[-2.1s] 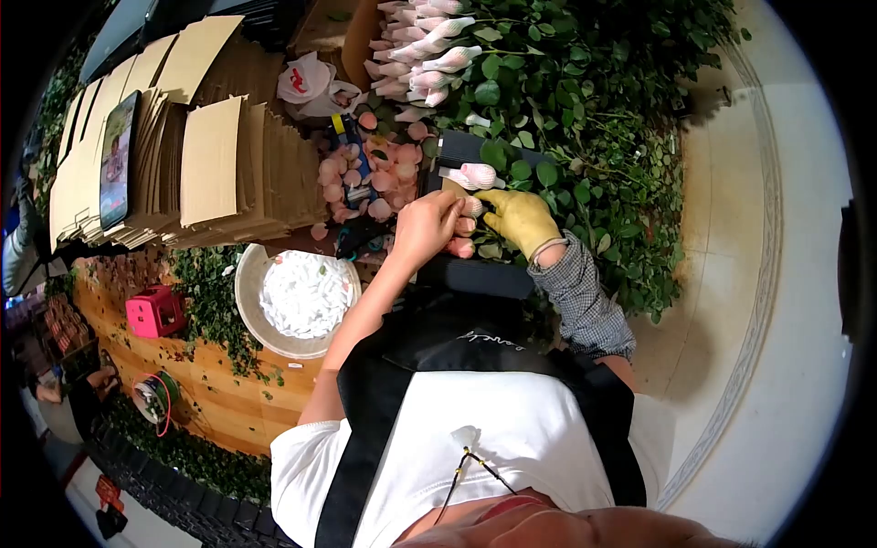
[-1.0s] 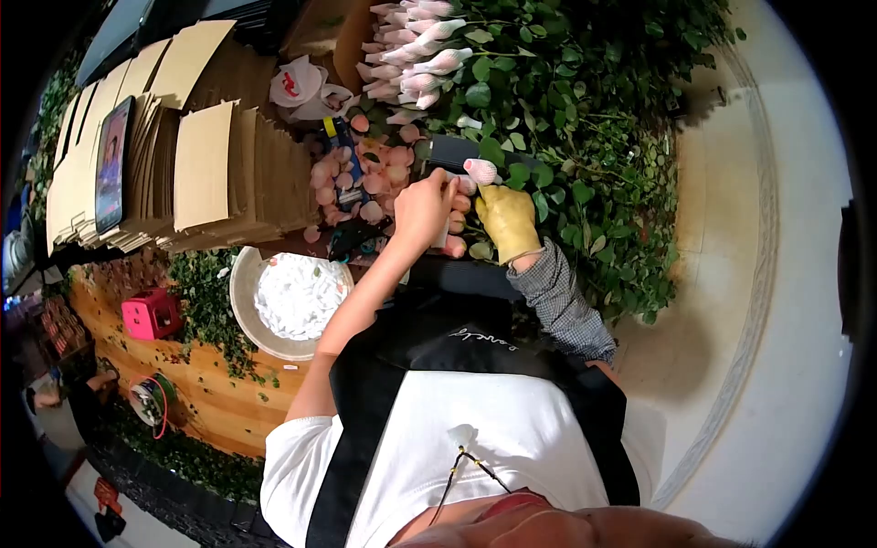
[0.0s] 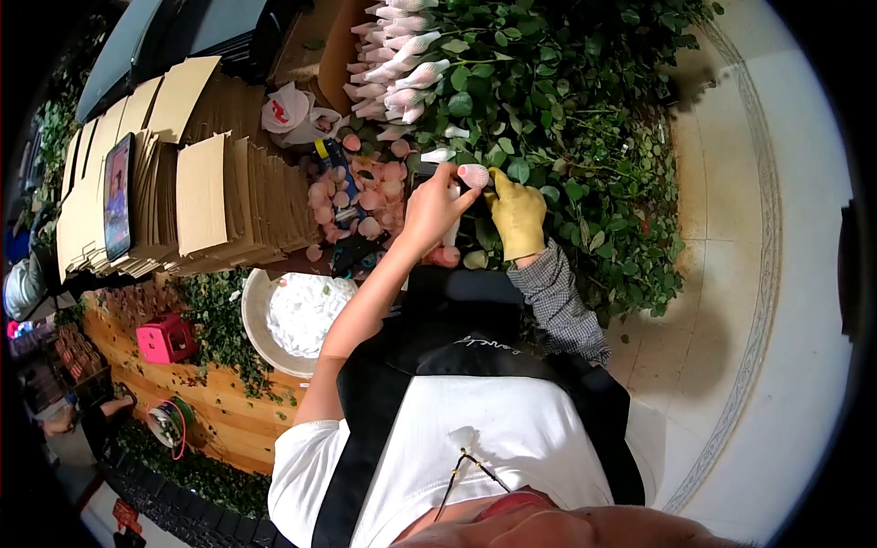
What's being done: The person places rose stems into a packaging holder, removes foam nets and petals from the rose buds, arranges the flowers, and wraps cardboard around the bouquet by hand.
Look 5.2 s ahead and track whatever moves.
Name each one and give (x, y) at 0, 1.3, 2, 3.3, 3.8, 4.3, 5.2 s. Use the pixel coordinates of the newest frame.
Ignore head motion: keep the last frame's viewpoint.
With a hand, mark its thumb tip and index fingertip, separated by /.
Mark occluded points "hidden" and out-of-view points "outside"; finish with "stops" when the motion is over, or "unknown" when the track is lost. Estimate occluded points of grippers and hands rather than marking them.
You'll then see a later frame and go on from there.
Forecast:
large pink rose: (474, 175) (484, 174) (494, 193) (528, 206) (520, 205) (523, 206) (505, 216)
bunch of white foam nets: (451, 226) (340, 283) hidden hidden hidden hidden hidden
left hand: (476, 190)/(457, 171) (337, 299)/(327, 303) (504, 214)/(483, 163) (515, 225)/(509, 196) (528, 241)/(522, 233) (492, 214)/(485, 190) (482, 208)/(500, 192)
right hand: (491, 190)/(493, 169) (501, 189)/(500, 175) (509, 209)/(510, 183) (532, 219)/(537, 193) (528, 221)/(529, 192) (534, 220)/(532, 191) (528, 227)/(519, 204)

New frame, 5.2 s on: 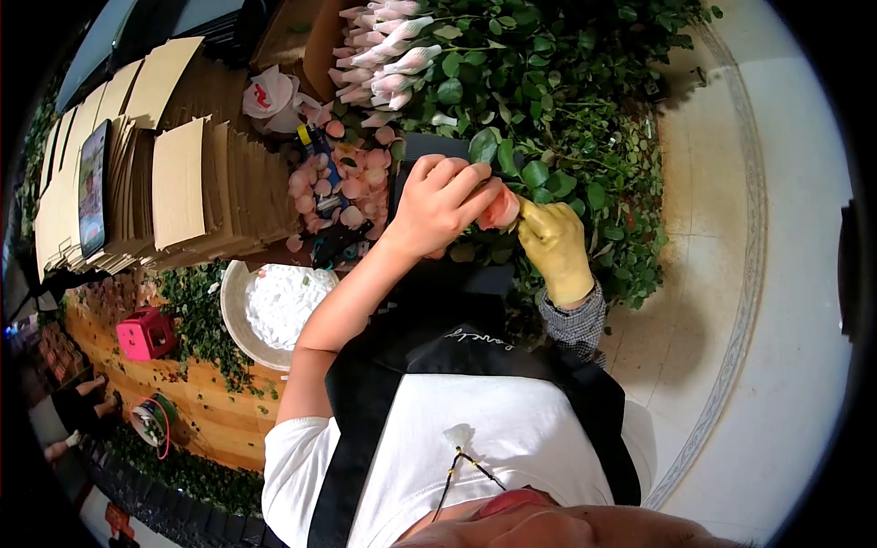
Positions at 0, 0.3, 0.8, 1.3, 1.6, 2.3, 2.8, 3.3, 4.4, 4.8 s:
large pink rose: (500, 207) (490, 197) (457, 164) stops
pink rose: (427, 219) (427, 219) (427, 219) (453, 220) (467, 220) (461, 219) (461, 220) (459, 223) (449, 220) (422, 212)
pale pink petal: (491, 200) (443, 178) hidden hidden hidden hidden hidden hidden hidden hidden
left hand: (476, 199)/(496, 183) (412, 199)/(419, 184) (325, 355)/(302, 338) (412, 224)/(410, 210) (457, 234)/(456, 211) (450, 238)/(442, 232) (429, 235)/(427, 221) (452, 249)/(461, 231) (443, 237)/(435, 236) (371, 226)/(363, 226)
right hand: (521, 219)/(511, 195) (517, 210)/(509, 186) (493, 203)/(491, 178) (461, 235)/(466, 228) (473, 235)/(474, 220) (467, 235)/(469, 222) (466, 236)/(468, 220) (468, 237)/(467, 222) (468, 237)/(466, 220) (464, 222)/(463, 208)

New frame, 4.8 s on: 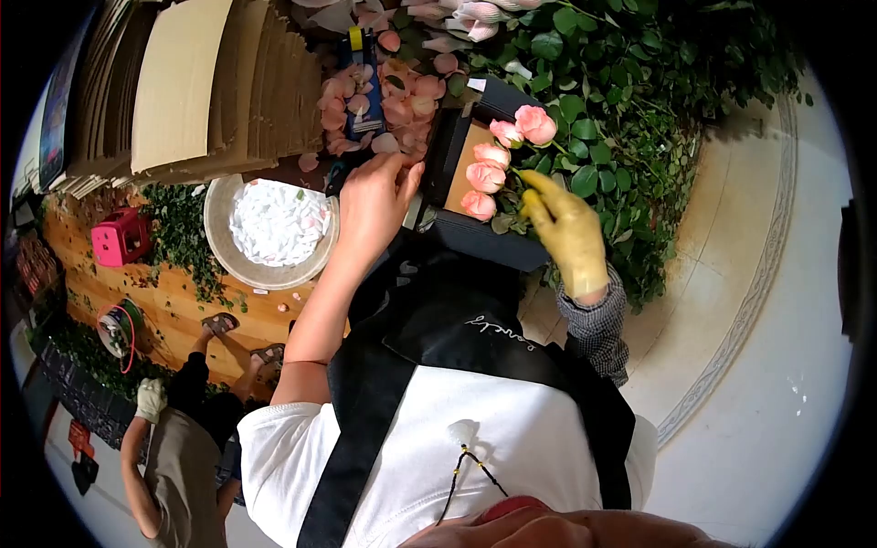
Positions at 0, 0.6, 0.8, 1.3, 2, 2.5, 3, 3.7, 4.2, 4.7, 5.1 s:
pink rose: (492, 155) (514, 177) (512, 177) (513, 176) (503, 159) stops
pink rose: (478, 205) (478, 205) (478, 205) (478, 205) (478, 205) (478, 205) (490, 209) (489, 201) (550, 201) (549, 209) (538, 207)
left hand: (419, 169)/(407, 166) (471, 172)/(470, 164) (491, 180)/(488, 170) (495, 176)/(488, 171) (437, 137)/(420, 142) (458, 180)/(450, 179) (466, 205)/(461, 195) (462, 198)/(461, 187) (538, 219)/(538, 177) (540, 217)/(539, 183) (526, 207)/(522, 193)
right hand: (527, 196)/(528, 178) (519, 194)/(524, 172) (520, 193)/(526, 170) (522, 194)/(528, 171) (516, 183)/(523, 162) (501, 213)/(510, 200) (504, 214)/(510, 203) (505, 223)/(513, 212) (530, 221)/(536, 196) (528, 219)/(532, 200) (525, 218)/(528, 201)

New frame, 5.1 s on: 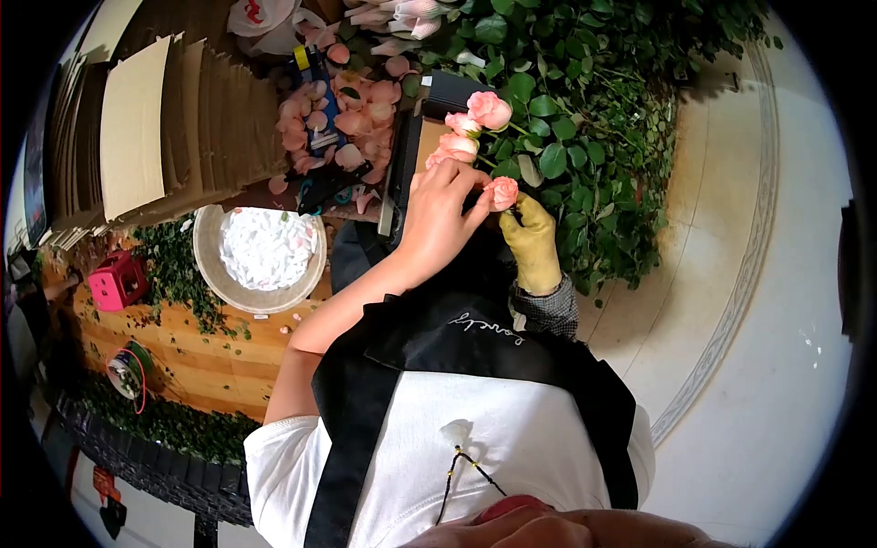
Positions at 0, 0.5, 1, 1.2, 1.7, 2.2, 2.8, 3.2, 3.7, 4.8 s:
pink rose: (440, 160) (440, 160) (440, 160) (440, 160) (440, 160) (440, 160) (440, 160) (440, 160) (441, 173) (457, 186)
pink rose: (502, 193) (498, 190) (491, 191) (495, 192) (495, 191) (487, 193) (461, 200) (436, 202) stops
left hand: (489, 195)/(483, 182) (404, 133)/(393, 108) (471, 200)/(472, 185) (452, 187)/(457, 176) (476, 200)/(475, 187) (476, 206)/(470, 190) (391, 159)/(376, 172) (414, 172)/(410, 172) (411, 177)/(414, 168) (450, 199)/(451, 177)
right hand: (495, 207)/(496, 190) (490, 206)/(490, 193) (489, 206)/(488, 192) (487, 204)/(487, 193) (490, 206)/(489, 192) (487, 209)/(489, 190) (485, 218)/(485, 194) (456, 205)/(467, 181) (453, 207)/(463, 181) (463, 173)/(475, 172)

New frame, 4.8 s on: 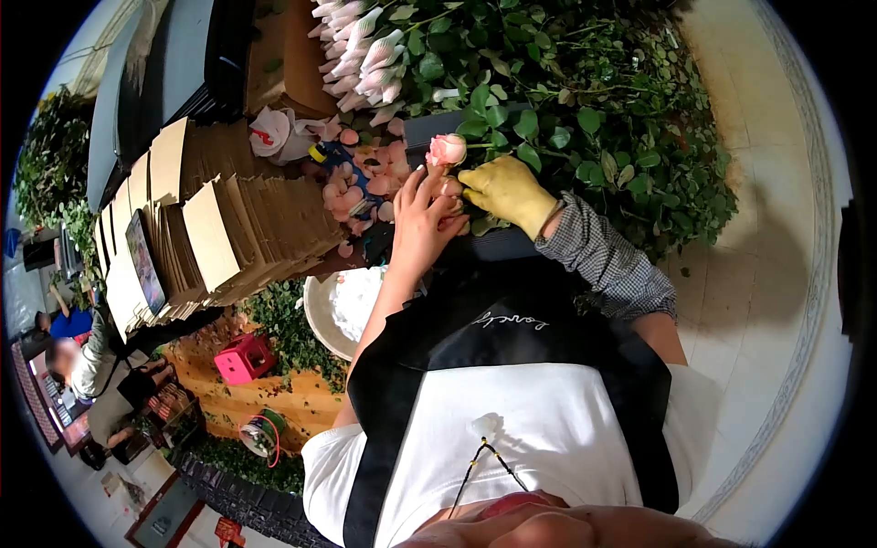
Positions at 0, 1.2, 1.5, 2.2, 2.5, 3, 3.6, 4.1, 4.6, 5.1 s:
brown cardboard sheet: (211, 236) (211, 236) (211, 236) (211, 236) (211, 236) (211, 236) (211, 236) (211, 236) (188, 227) (337, 245)
left hand: (460, 218)/(451, 200) (458, 216)/(449, 198) (458, 220)/(451, 196) (457, 175)/(445, 164) (455, 174)/(446, 168) (453, 176)/(437, 173) (447, 200)/(439, 188) (338, 222)/(334, 207) (216, 230)/(175, 236) (325, 236)/(338, 212)
right hand: (464, 192)/(475, 187) (468, 189)/(472, 186) (467, 173)/(480, 160) (471, 184)/(474, 171) (477, 165)/(462, 144) (458, 169)/(454, 153) (455, 172)/(445, 149) (463, 206)/(467, 189) stops

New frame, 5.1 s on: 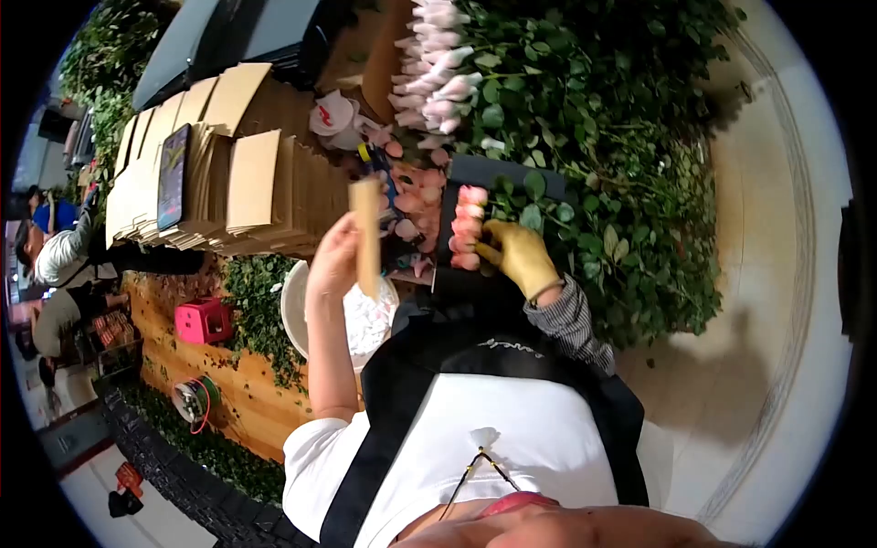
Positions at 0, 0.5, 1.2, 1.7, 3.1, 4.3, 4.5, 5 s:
brown cardboard sheet: (366, 237) (472, 249) (477, 234) (478, 232) hidden hidden hidden hidden
left hand: (361, 224)/(376, 209) (475, 237)/(463, 201) (477, 262)/(481, 215) (476, 233)/(483, 210) (461, 268)/(491, 225) (480, 243)/(467, 182) (476, 242)/(476, 213) (460, 241)/(463, 219)
right hand: (478, 245)/(487, 233) (484, 226)/(491, 207) (521, 298)/(510, 294) (488, 275)/(491, 225) (490, 222)/(492, 202) (509, 229)/(506, 217) (536, 234)/(531, 206) (484, 241)/(473, 212)

